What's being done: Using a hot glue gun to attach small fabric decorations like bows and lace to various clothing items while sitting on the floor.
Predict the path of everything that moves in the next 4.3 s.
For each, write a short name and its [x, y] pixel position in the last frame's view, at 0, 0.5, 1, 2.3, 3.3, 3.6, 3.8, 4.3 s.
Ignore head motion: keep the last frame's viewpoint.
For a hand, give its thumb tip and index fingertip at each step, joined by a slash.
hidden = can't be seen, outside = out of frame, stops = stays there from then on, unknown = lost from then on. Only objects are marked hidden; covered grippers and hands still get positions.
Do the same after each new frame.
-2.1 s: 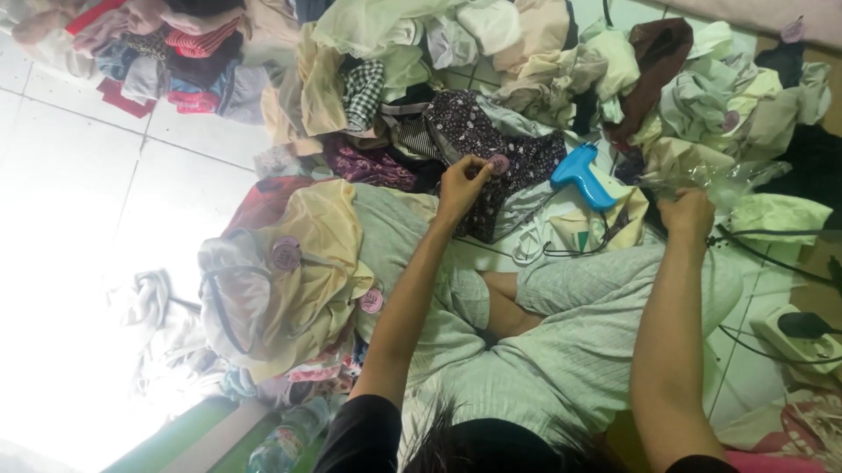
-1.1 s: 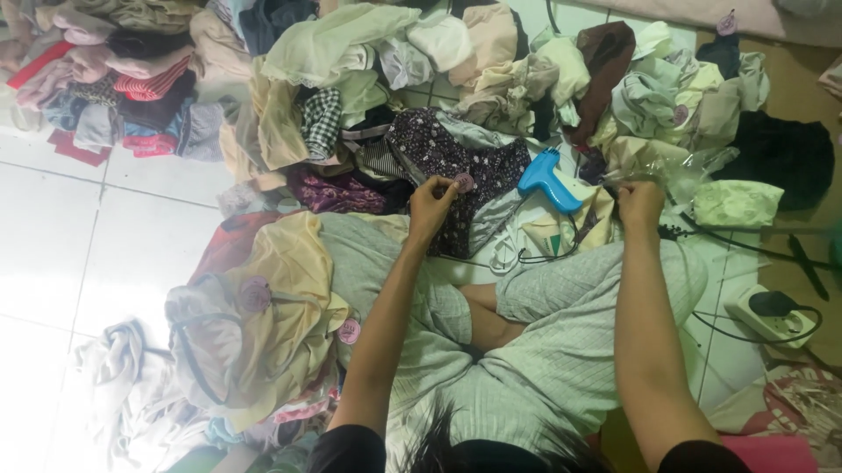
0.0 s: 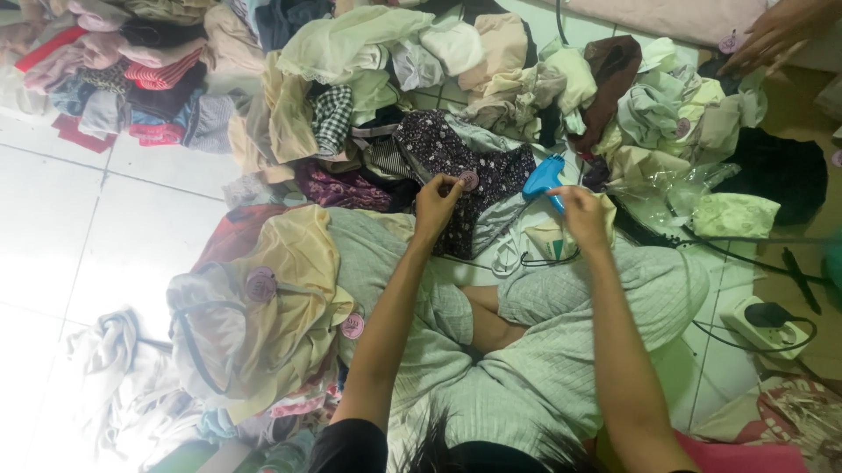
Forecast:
round pink tag: [468, 180] [470, 181] [474, 187] [476, 191] [482, 199] hidden hidden hidden
left hand: [461, 185]/[459, 183] [463, 185]/[460, 186] [468, 191]/[466, 191] [470, 194]/[471, 187] [480, 200]/[486, 189] [481, 197]/[489, 191] [486, 205]/[491, 199] [486, 210]/[484, 209]
right hand: [566, 191]/[550, 194] [487, 196]/[478, 198] [486, 188]/[482, 194] [487, 200]/[478, 205] [492, 197]/[487, 212] [493, 197]/[489, 213] [495, 206]/[497, 225] [490, 213]/[494, 196]

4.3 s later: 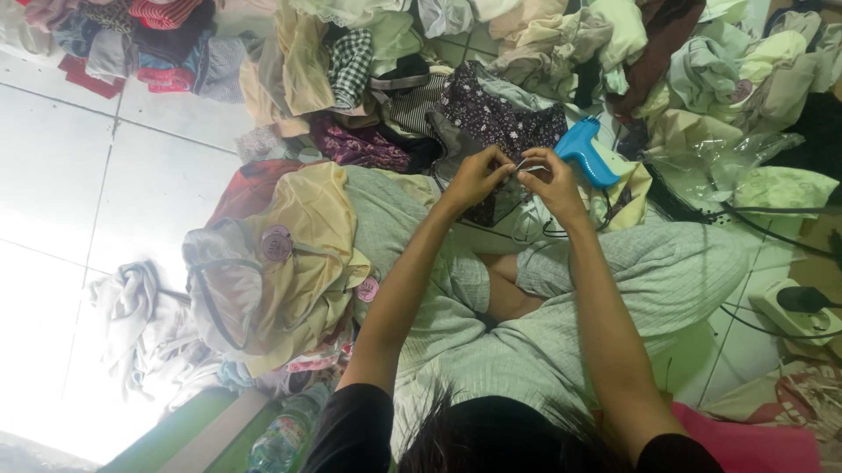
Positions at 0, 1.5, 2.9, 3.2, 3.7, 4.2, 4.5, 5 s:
blue tagging gun: [583, 148] [581, 148] [516, 183] [515, 180] [510, 178] [508, 184] [513, 179] [516, 181]
dark floral underwear: [497, 121] [486, 131] [479, 119] [477, 119] [485, 115] [488, 122] stops
left hand: [513, 170]/[510, 168] [470, 155]/[479, 142] [485, 162]/[498, 142] [481, 165]/[498, 147] [478, 162]/[495, 145] [475, 163]/[497, 149] [475, 152]/[489, 131] [484, 157]/[490, 129]
right hand: [517, 174]/[523, 154] [582, 174]/[602, 155] [495, 203]/[504, 192] [495, 202]/[500, 191] [482, 197]/[494, 187] [489, 190]/[485, 189] [483, 190]/[486, 189] [501, 200]/[493, 193]

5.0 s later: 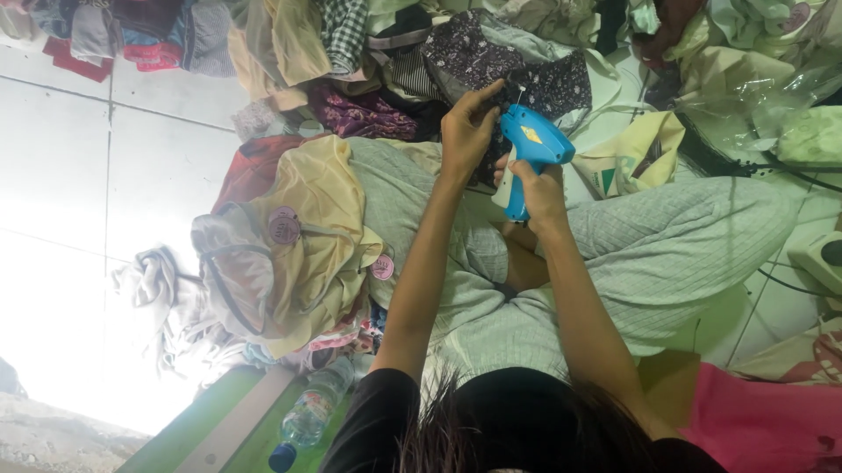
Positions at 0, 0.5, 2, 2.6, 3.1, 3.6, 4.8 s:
blue tagging gun: [531, 142] [531, 145] [542, 146] [536, 145] [548, 140] [639, 104] [612, 109]
left hand: [495, 115]/[500, 82] [492, 128]/[513, 97] [501, 116]/[497, 80] [503, 123]/[508, 84] [512, 128]/[533, 98] [501, 119]/[504, 81] [511, 127]/[519, 88]
right hand: [515, 165]/[506, 158] [515, 166]/[505, 164] [522, 168]/[512, 159] [522, 172]/[515, 159] [508, 147]/[528, 152] [639, 131]/[668, 111] [535, 129]/[534, 144]

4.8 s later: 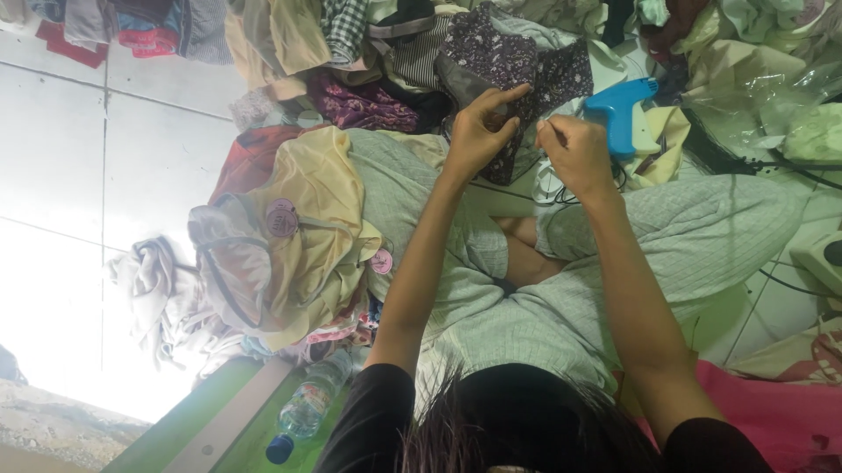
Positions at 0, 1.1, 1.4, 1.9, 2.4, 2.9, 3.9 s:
dark floral underwear: [510, 72] [513, 70] [515, 70] [518, 79] [515, 75] [515, 75] [501, 86]
left hand: [516, 125]/[525, 85] [518, 131]/[538, 101] [509, 127]/[521, 83] [494, 122]/[501, 95] [521, 133]/[537, 108] [528, 134]/[530, 122] [539, 153]/[535, 133]
right hand: [540, 128]/[540, 143] [528, 117]/[534, 138] [535, 124]/[536, 145] [548, 139]/[541, 129] [564, 122]/[559, 109] [548, 116]/[549, 130] [560, 158]/[573, 162]

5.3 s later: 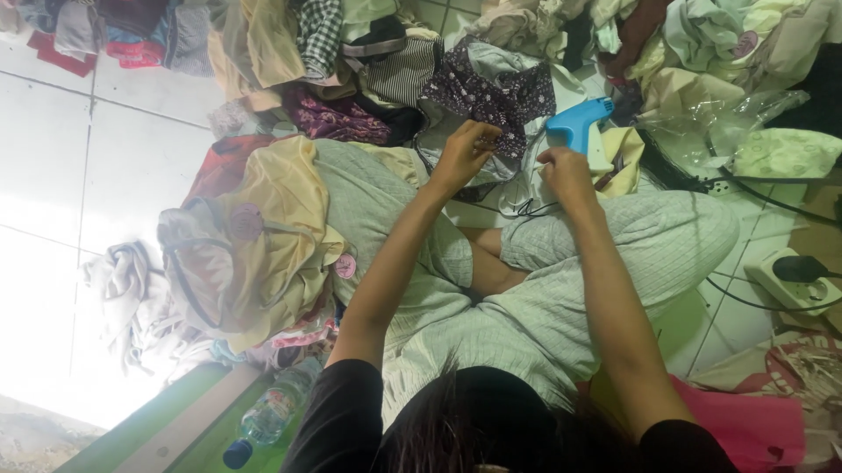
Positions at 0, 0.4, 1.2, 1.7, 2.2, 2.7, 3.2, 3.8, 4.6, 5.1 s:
round pink tag: hidden hidden hidden [517, 146] [524, 130] [523, 140] [511, 152] hidden hidden [527, 147]
left hand: [489, 152]/[501, 130] [491, 157]/[496, 137] [489, 173]/[493, 172] [492, 153]/[494, 149] [500, 141]/[499, 133] [499, 141]/[498, 136] [500, 148]/[497, 147] [497, 157]/[493, 157] [492, 159]/[492, 161] [492, 164]/[503, 140]
right hand: [553, 167]/[540, 162] [518, 168]/[517, 158] [503, 169]/[505, 166] [529, 147]/[532, 141] [532, 129]/[534, 126] [525, 133]/[527, 131] [512, 145]/[512, 138] [503, 155]/[505, 149] [499, 161]/[499, 156] [546, 123]/[546, 118]

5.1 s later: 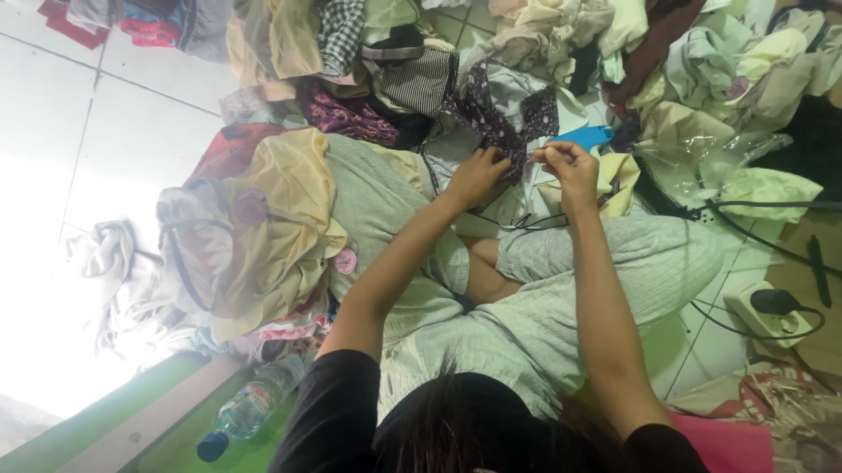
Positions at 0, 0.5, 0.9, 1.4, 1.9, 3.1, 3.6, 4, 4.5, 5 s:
blue tagging gun: [584, 139] [584, 139] [584, 139] [584, 139] [584, 139] [534, 173] [539, 179] [641, 178] [614, 145] [528, 168]
dark floral underwear: [497, 118] [311, 123] [132, 263] [214, 268] [231, 267] stops
round pink tag: [528, 171] [513, 182] [513, 182] [513, 182] [513, 182] [513, 182] [513, 182] [513, 182] [513, 182] hidden
white fabric strap: [516, 210] [516, 210] [516, 210] [516, 210] [519, 206] [479, 134] [472, 132] [468, 142] [425, 149] [472, 157]
left hand: [494, 184]/[507, 162] [292, 159]/[272, 157] [292, 206]/[269, 197] [308, 244]/[287, 223] [370, 298]/[359, 332] [463, 121]/[473, 126] [456, 121]/[461, 114] [445, 118]/[440, 100] [384, 107]/[404, 99] [447, 144]/[467, 160]
right hand: [551, 150]/[551, 145] [587, 145]/[594, 136] [580, 143]/[582, 133] [566, 154]/[566, 146] [532, 196]/[538, 185] [523, 195]/[556, 160] [534, 205]/[563, 166] [654, 209]/[630, 155] [592, 175]/[631, 121] [524, 194]/[535, 152]

